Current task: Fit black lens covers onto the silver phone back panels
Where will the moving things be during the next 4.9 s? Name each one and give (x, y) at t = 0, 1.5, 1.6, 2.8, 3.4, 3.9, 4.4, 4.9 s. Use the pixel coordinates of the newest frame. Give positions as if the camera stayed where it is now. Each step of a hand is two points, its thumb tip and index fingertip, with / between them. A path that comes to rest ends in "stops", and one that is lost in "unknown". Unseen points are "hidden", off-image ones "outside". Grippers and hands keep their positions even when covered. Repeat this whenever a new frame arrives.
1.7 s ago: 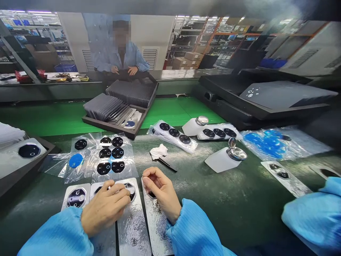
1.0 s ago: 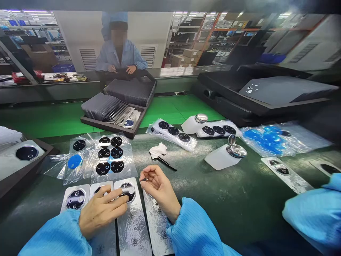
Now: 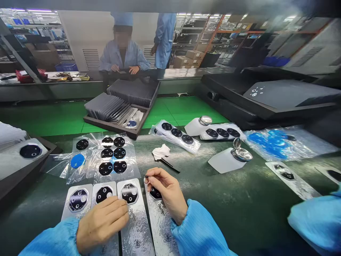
small black pick tool: (147, 177) (132, 195) (132, 195) (137, 191) hidden hidden hidden hidden
left hand: (125, 217)/(130, 218) (128, 217)/(131, 217) (129, 216)/(131, 217) (129, 198)/(133, 195) unknown
right hand: (149, 177)/(147, 177) (137, 195)/(131, 199) (137, 196)/(130, 200) (137, 188)/(136, 195) unknown

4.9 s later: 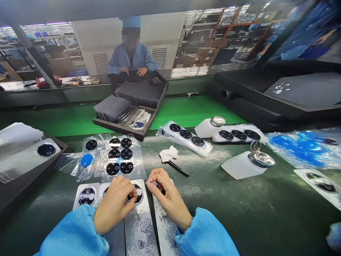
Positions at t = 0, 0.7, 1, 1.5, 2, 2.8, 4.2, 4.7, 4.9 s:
left hand: (131, 196)/(135, 200) (130, 192)/(132, 196) (129, 195)/(132, 195) (137, 230)/(142, 225) (136, 228)/(141, 225) (136, 231)/(141, 227) (134, 195)/(136, 199) (133, 191)/(135, 198) (133, 192)/(135, 199)
right hand: (149, 181)/(148, 187) (151, 182)/(149, 186) (147, 197)/(145, 201) (146, 195)/(145, 200) (145, 197)/(142, 202) (144, 209)/(136, 214) (149, 206)/(145, 210) stops

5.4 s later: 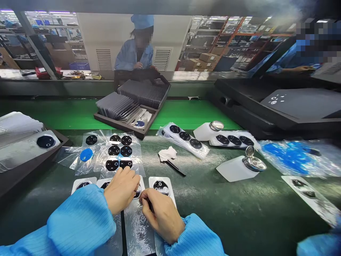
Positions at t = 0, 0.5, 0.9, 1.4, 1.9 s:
left hand: (131, 189)/(136, 192) (128, 188)/(133, 190) (130, 198)/(136, 191) (126, 206)/(138, 199) (125, 191)/(129, 188)

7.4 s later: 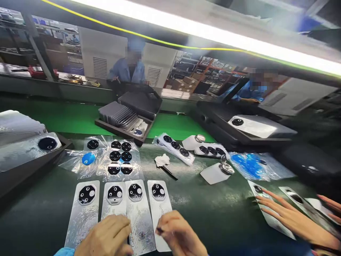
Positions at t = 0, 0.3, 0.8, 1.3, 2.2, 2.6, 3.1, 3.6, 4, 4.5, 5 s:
small black pick tool: (160, 230) (159, 203) (142, 182) (141, 182) (133, 189) stops
left hand: (136, 251)/(134, 232) (117, 234)/(125, 217) (133, 210)/(133, 212) (132, 203)/(135, 205) stops
right hand: (167, 233)/(162, 234) (162, 202)/(160, 206) (144, 183)/(141, 178) (143, 184)/(141, 185) (138, 188)/(133, 191) stops

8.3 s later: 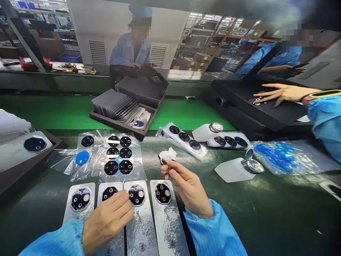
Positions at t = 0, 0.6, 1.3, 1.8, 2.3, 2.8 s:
white wiping cloth: (168, 154) (168, 154) (168, 154) (168, 154) (168, 154) (164, 163)
left hand: (129, 209)/(132, 211) (131, 220)/(134, 221) (132, 219)/(136, 221) (134, 219)/(136, 223) (131, 220)/(136, 223) (135, 222)/(143, 217)
right hand: (168, 170)/(164, 163) (175, 167)/(166, 168) (176, 162)/(170, 165) (170, 162)/(171, 160) (184, 155)/(182, 159) (172, 164)/(173, 169)

